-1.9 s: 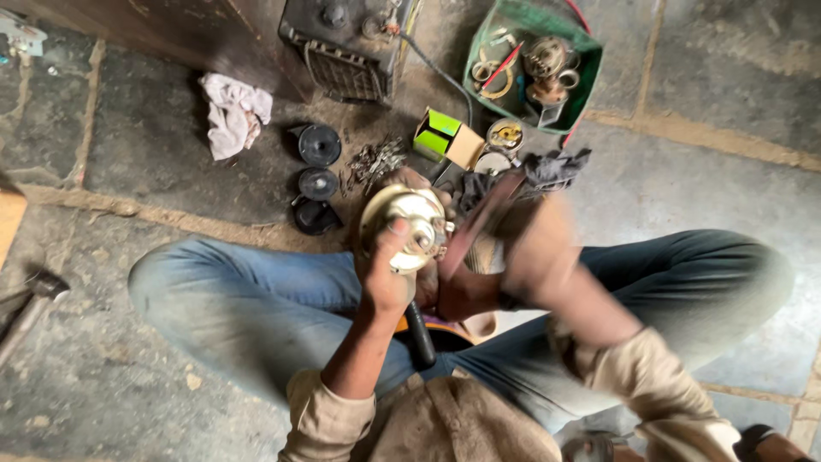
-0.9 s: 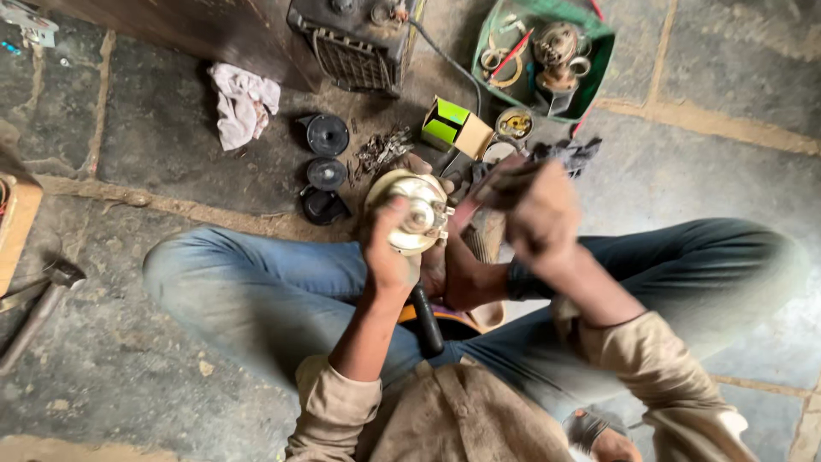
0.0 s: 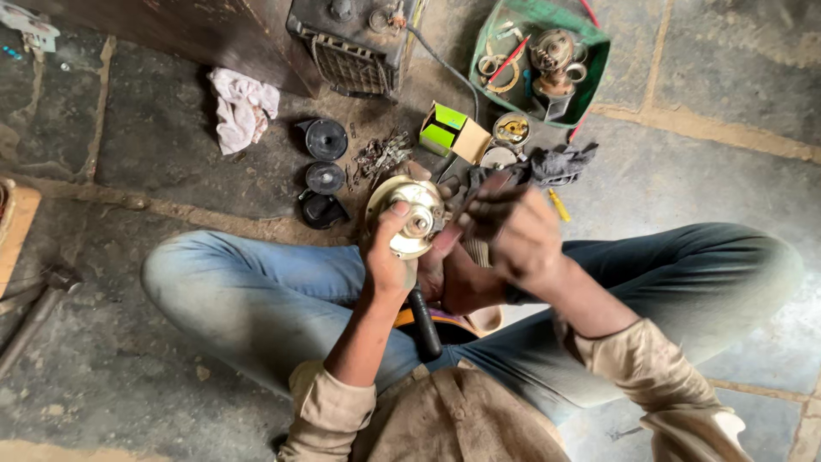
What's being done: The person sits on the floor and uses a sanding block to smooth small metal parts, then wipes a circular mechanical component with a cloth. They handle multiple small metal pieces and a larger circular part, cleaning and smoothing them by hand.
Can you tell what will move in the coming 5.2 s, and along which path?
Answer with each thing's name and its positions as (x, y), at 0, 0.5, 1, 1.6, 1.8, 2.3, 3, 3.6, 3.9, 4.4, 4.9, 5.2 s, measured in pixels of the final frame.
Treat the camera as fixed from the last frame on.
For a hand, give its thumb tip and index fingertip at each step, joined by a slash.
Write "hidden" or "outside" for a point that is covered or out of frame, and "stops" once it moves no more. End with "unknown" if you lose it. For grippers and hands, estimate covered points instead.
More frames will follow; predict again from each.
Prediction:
round brass-coloured metal housing: (405, 217) (396, 214) (400, 223) (414, 214) (409, 216) (421, 219) (421, 224) (428, 222) stops
reddish-brown sanding block: (467, 216) (511, 182) (485, 208) (490, 198) (502, 193) (478, 211) (493, 201) (484, 209) (477, 225) (480, 227) (491, 208) (479, 225)
left hand: (399, 207)/(418, 186) (364, 203)/(402, 173) (345, 192)/(415, 188) (415, 198)/(415, 186) (417, 201)/(414, 189) (430, 205)/(424, 193) (430, 208)/(424, 200) (436, 204)/(433, 190) (433, 204)/(430, 192) (430, 200)/(423, 189) (439, 206)/(435, 193) (438, 205)/(434, 191)
right hand: (459, 243)/(459, 241) (510, 197)/(506, 186) (472, 230)/(478, 202) (489, 223)/(479, 215) (505, 219)/(484, 213) (460, 261)/(457, 249) (488, 252)/(465, 242) (471, 257)/(463, 251) (478, 258)/(463, 248) (484, 245)/(488, 246) (476, 264)/(467, 252) (480, 257)/(469, 253)

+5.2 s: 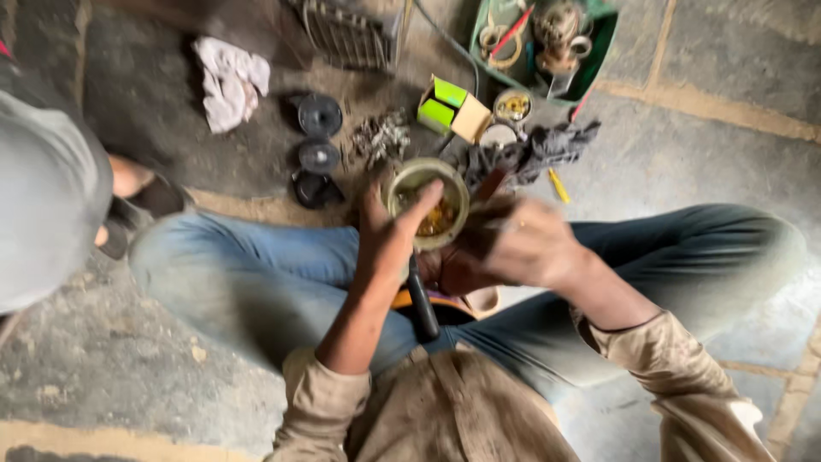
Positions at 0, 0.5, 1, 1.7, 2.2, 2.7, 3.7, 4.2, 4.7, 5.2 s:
round brass-coloured metal housing: (426, 203) (425, 203) (418, 202) (414, 185) (428, 193) (423, 193) (419, 192) (418, 192) (413, 189) (422, 194)
reddish-brown sanding block: (478, 205) (475, 205) (537, 137) (494, 198) (485, 202) (481, 202) (488, 193) (467, 204) (508, 154) (474, 200)
left hand: (436, 185)/(433, 170) (437, 184)/(432, 170) (428, 183)/(424, 173) (424, 172)/(420, 157) (429, 175)/(419, 165) (425, 175)/(416, 163) (423, 176)/(410, 164) (422, 173)/(415, 161) (414, 171)/(407, 159) (424, 177)/(413, 164)
right hand: (479, 238)/(468, 235) (489, 243)/(473, 236) (521, 198)/(500, 188) (500, 219)/(493, 218) (463, 229)/(459, 224) (473, 229)/(462, 223) (476, 238)/(478, 238) (477, 242)/(459, 229) (506, 191)/(480, 174) (483, 224)/(469, 215)

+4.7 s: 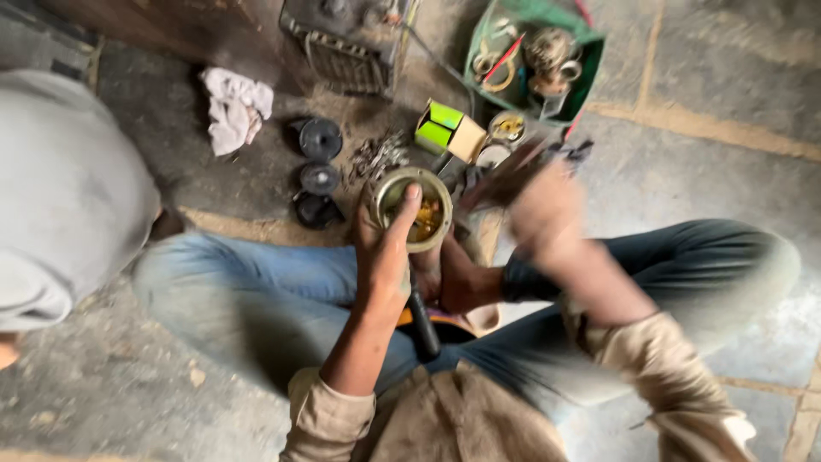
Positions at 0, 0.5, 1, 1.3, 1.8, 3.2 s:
round brass-coloured metal housing: (412, 209) (421, 214) (378, 206) (367, 211) (349, 212) (336, 219)
reddish-brown sanding block: (503, 173) (471, 219) (515, 212) (529, 237) stops
dark grey cloth: (539, 164) (539, 164) (539, 164) (539, 164) (526, 176) (556, 145)
left hand: (412, 192)/(406, 180) (422, 197)/(411, 184) (349, 186)/(383, 185) (360, 194)/(376, 191) (343, 200)/(355, 192) (296, 189)/(347, 197)
right hand: (503, 210)/(477, 194) (482, 243)/(467, 233) (502, 222)/(510, 215) (503, 222)/(504, 205) (535, 178)/(553, 170) (349, 247)/(355, 239)

